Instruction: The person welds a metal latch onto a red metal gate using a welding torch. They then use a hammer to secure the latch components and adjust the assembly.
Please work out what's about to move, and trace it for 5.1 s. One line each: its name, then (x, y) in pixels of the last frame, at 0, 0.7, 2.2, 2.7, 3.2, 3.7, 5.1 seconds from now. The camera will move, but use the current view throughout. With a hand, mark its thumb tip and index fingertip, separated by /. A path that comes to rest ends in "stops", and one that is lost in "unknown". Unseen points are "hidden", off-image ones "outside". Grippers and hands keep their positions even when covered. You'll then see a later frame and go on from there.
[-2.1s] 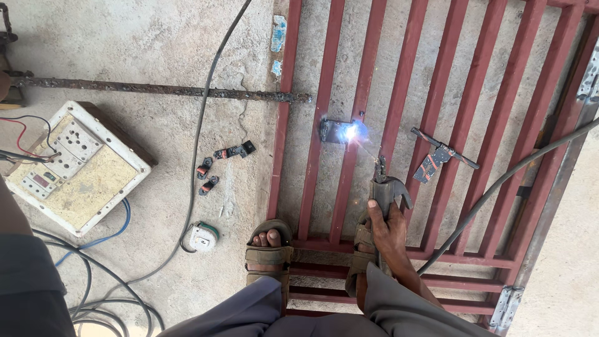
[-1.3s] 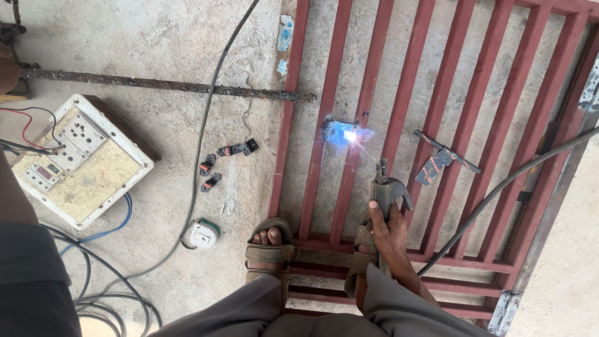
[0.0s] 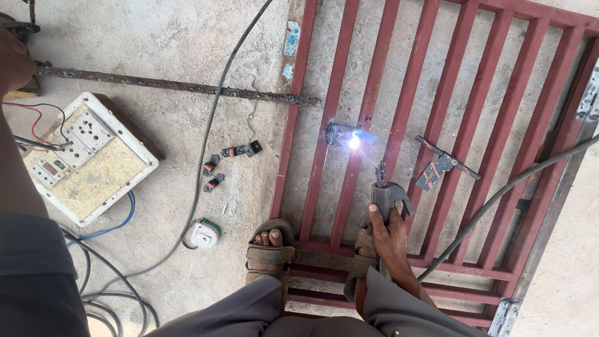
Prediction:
black welding electrode holder: (385, 198) (385, 196) (575, 288) hidden hidden hidden hidden
black sliding latch bolt: (442, 165) (442, 165) (442, 165) (442, 165) (442, 163) (447, 165) (333, 154)
right hand: (373, 207)/(372, 211) (372, 207)/(373, 210) (551, 276)/(563, 287) (452, 188)/(464, 193) (419, 184)/(434, 187) (447, 182)/(442, 182) (340, 185)/(338, 181)

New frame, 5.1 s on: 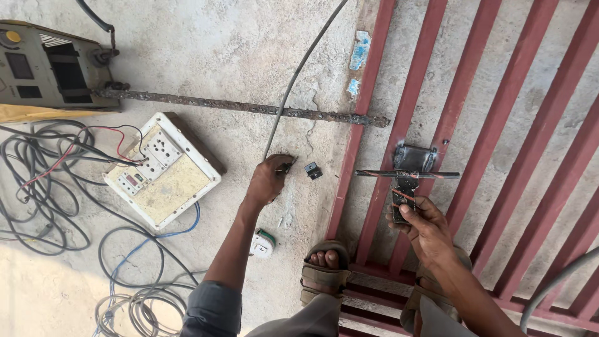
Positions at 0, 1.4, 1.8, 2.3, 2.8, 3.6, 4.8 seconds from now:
black sliding latch bolt: (405, 183) (393, 193) (359, 205) (380, 186) (405, 190) (418, 177) (387, 173)
small black latch guide bracket: hidden (321, 184) (331, 194) (348, 221) (300, 203) (357, 186) (345, 147)
left hand: (280, 173)/(291, 159) (322, 189)/(322, 178) (334, 211)/(333, 193) (356, 224)/(343, 224) (310, 202)/(299, 198) (354, 192)/(354, 180) (340, 163)/(341, 151)
right hand: (405, 207)/(403, 202) (396, 224)/(391, 215) (366, 237)/(368, 232) (388, 208)/(380, 205) (422, 219)/(417, 210) (415, 201)/(418, 199) (373, 200)/(370, 196)

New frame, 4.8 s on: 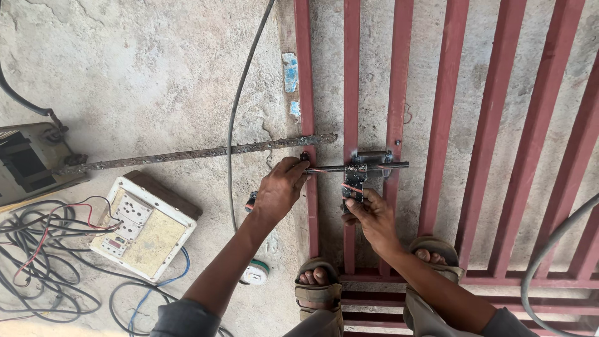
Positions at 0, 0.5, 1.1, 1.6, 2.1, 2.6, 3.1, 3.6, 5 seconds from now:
small black latch guide bracket: (252, 201) (252, 201) (252, 201) (252, 198) (305, 226) (394, 219) (421, 163) (409, 161) (406, 169)
left hand: (308, 175)/(307, 163) (308, 174)/(308, 160) (301, 172)/(300, 156) (260, 205)/(259, 192) (308, 226)/(300, 216) (374, 221)/(363, 210) (349, 201)/(348, 197) (346, 203)/(349, 195) (341, 206)/(343, 197)
right hand: (351, 202)/(349, 197) (349, 199)/(347, 196) (361, 209)/(367, 198) (361, 221)/(364, 210) (351, 245)/(346, 219) (395, 229)/(395, 212) (422, 171)/(425, 155) (411, 168)/(413, 153) (407, 178)/(406, 165)

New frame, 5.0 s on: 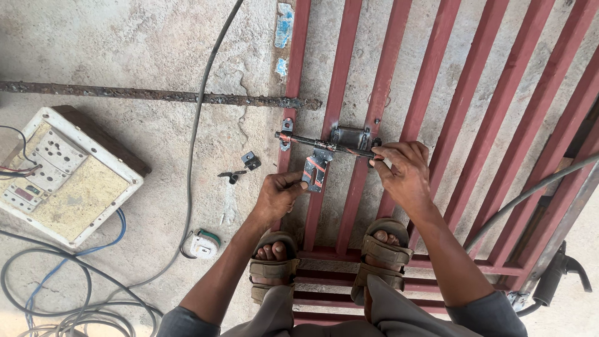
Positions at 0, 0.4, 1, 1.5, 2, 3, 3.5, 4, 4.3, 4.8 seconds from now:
black sliding latch bolt: (321, 154) (320, 154) (317, 173) (296, 195) (295, 196) (284, 198) (261, 170) (257, 169) (252, 165) (252, 163)
small black latch guide bracket: (285, 135) (284, 136) (274, 160) (250, 196) (235, 188) (235, 191) (219, 165) (221, 160) (221, 153) (220, 152)
small black latch guide bracket: (375, 154) (375, 152) (367, 163) (351, 179) (349, 193) (320, 194) (287, 169) (287, 168) (284, 165) (284, 164)
left hand: (306, 185)/(308, 177) (305, 185)/(308, 176) (304, 208)/(302, 199) (276, 219)/(274, 207) (277, 225)/(276, 211) (277, 212)/(285, 214) (258, 181)/(262, 182) (255, 186)/(257, 183) (262, 160)/(260, 156) (254, 165)/(251, 156)
right hand: (373, 164)/(374, 151) (371, 162)/(372, 148) (358, 175)/(362, 159) (354, 188)/(354, 156) (364, 192)/(354, 181) (327, 180)/(320, 185) (345, 171)/(352, 149) (559, 163)/(555, 154) outside outside

